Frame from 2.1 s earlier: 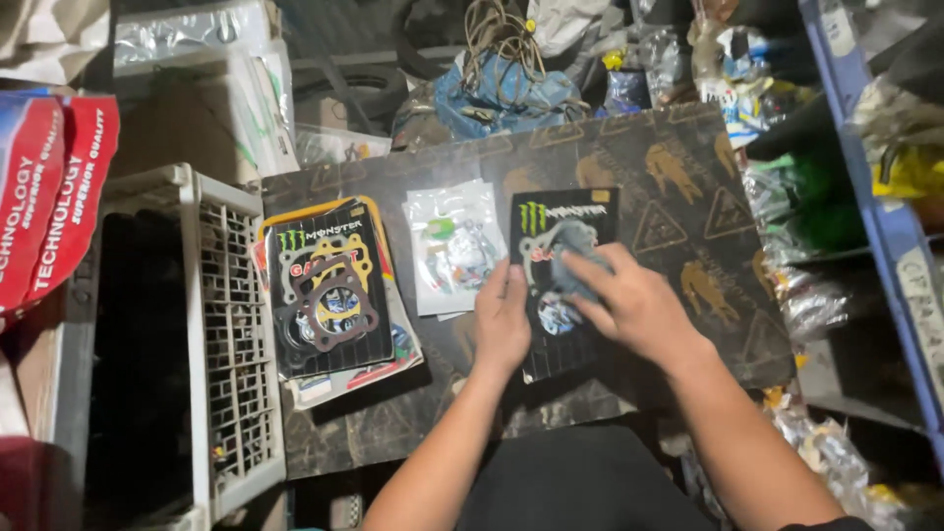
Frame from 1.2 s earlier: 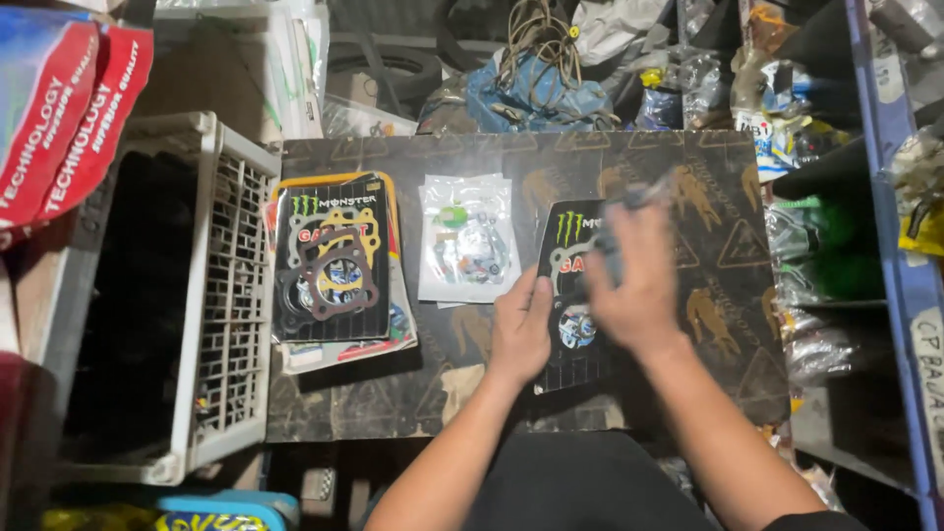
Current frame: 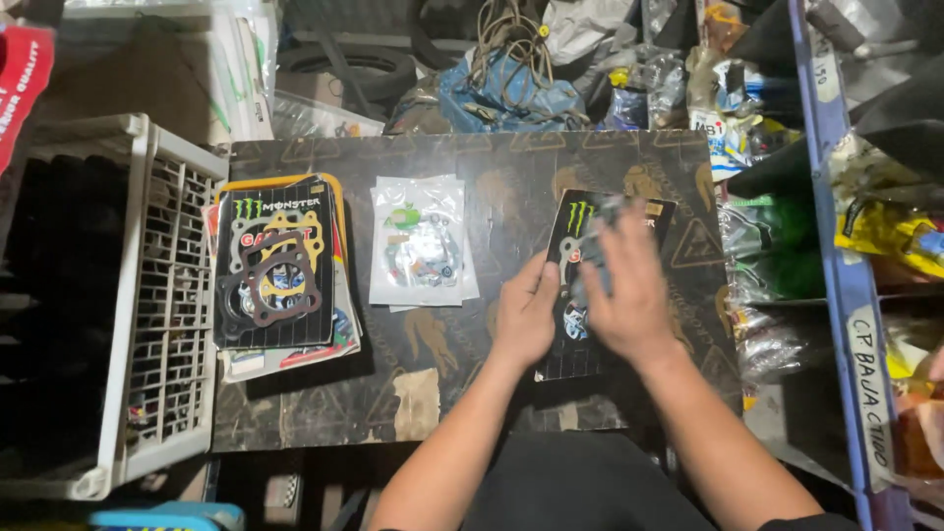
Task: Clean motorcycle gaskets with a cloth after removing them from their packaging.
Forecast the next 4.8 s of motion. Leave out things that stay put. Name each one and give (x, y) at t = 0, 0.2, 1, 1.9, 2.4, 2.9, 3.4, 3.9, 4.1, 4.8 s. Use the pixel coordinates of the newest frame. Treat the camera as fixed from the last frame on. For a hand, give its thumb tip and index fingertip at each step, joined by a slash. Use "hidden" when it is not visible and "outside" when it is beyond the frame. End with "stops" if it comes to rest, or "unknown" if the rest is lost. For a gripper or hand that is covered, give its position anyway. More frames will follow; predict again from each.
black Monster gasket pack: (599, 286) (567, 274) (480, 267) (542, 264) (361, 254) (258, 266) (266, 265) stops
blue-grey cloth: (605, 240) (543, 296) (433, 310) (615, 272) (430, 247) (371, 246) (470, 261) (463, 270) (456, 271) (535, 254)
white gasket packet with green apple logo: (417, 240) (417, 240) (417, 240) (417, 240) (417, 240) (417, 240) (417, 240) (417, 240) (419, 232) (478, 240)
left hand: (549, 267)/(567, 253) (505, 263)/(525, 246) (405, 256)/(430, 244) (478, 252)/(488, 234) (333, 289)/(263, 255) (314, 299)/(269, 271) (438, 274)/(401, 245) (445, 271)/(402, 251) (436, 270)/(388, 244) (465, 283)/(441, 246)
right hand: (586, 266)/(591, 219) (539, 335)/(531, 303) (422, 341)/(418, 308) (585, 266)/(602, 225) (405, 242)/(412, 206) (352, 256)/(364, 224) (456, 271)/(465, 240) (458, 290)/(458, 259) (444, 288)/(450, 257) (518, 262)/(529, 230)

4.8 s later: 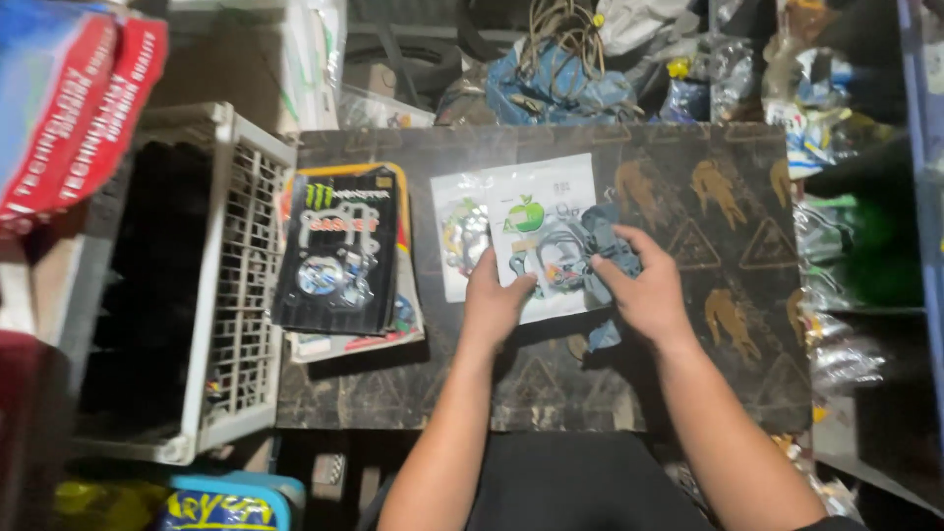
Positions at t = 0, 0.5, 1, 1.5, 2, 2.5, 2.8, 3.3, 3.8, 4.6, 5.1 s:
blue-grey cloth: (609, 254) (679, 212) (502, 261) (600, 228) (652, 204) (576, 213) (513, 254) (626, 192) (539, 260) (596, 215) (705, 253)
white gasket packet with green apple logo: (547, 237) (603, 264) (585, 269) (589, 280) (618, 282) (547, 269) (524, 246) (582, 250) (555, 222) (542, 237) (615, 230)
left hand: (535, 281)/(509, 242) (599, 291)/(588, 262) (554, 301)/(555, 268) (574, 309)/(571, 261) (600, 313)/(599, 265) (528, 299)/(533, 252) (481, 259)/(503, 246) (537, 256)/(558, 243) (517, 246)/(526, 218) (506, 234)/(503, 203) (602, 245)/(563, 205)
right hand: (592, 262)/(604, 229) (655, 246)/(675, 193) (511, 298)/(483, 284) (601, 250)/(584, 231) (649, 233)/(641, 209) (560, 226)/(569, 187) (508, 277)/(511, 236) (605, 231)/(615, 191) (534, 302)/(526, 255) (561, 250)/(572, 214) (692, 229)/(697, 192)

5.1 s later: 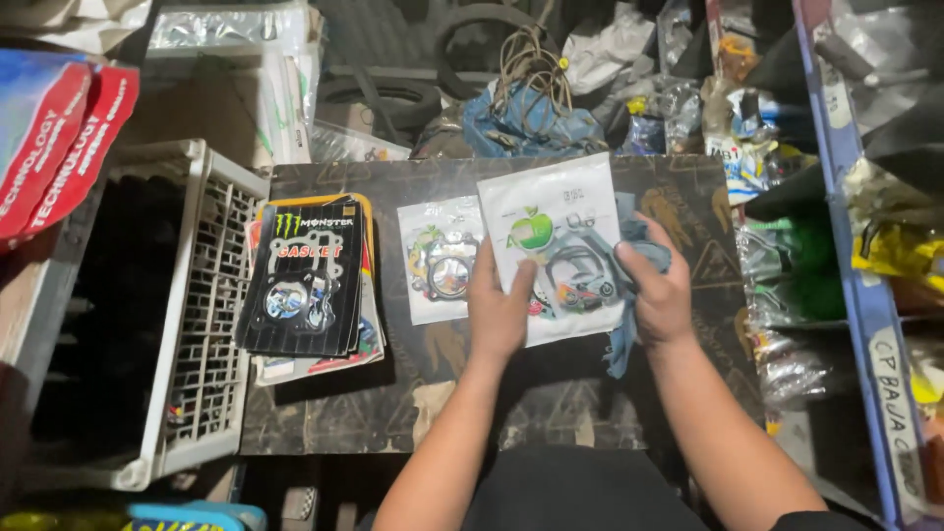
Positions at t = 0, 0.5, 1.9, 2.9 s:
blue-grey cloth: (634, 268) (492, 276) (541, 247) (526, 263)
white gasket packet with green apple logo: (553, 249) (467, 269) (516, 294) (521, 313)
left hand: (539, 263)/(505, 227) (455, 268)/(497, 239) (480, 285)/(519, 264) (476, 289)/(526, 279)
right hand: (620, 247)/(626, 213) (479, 278)/(486, 226) (529, 235)/(557, 183) (523, 274)/(546, 224)

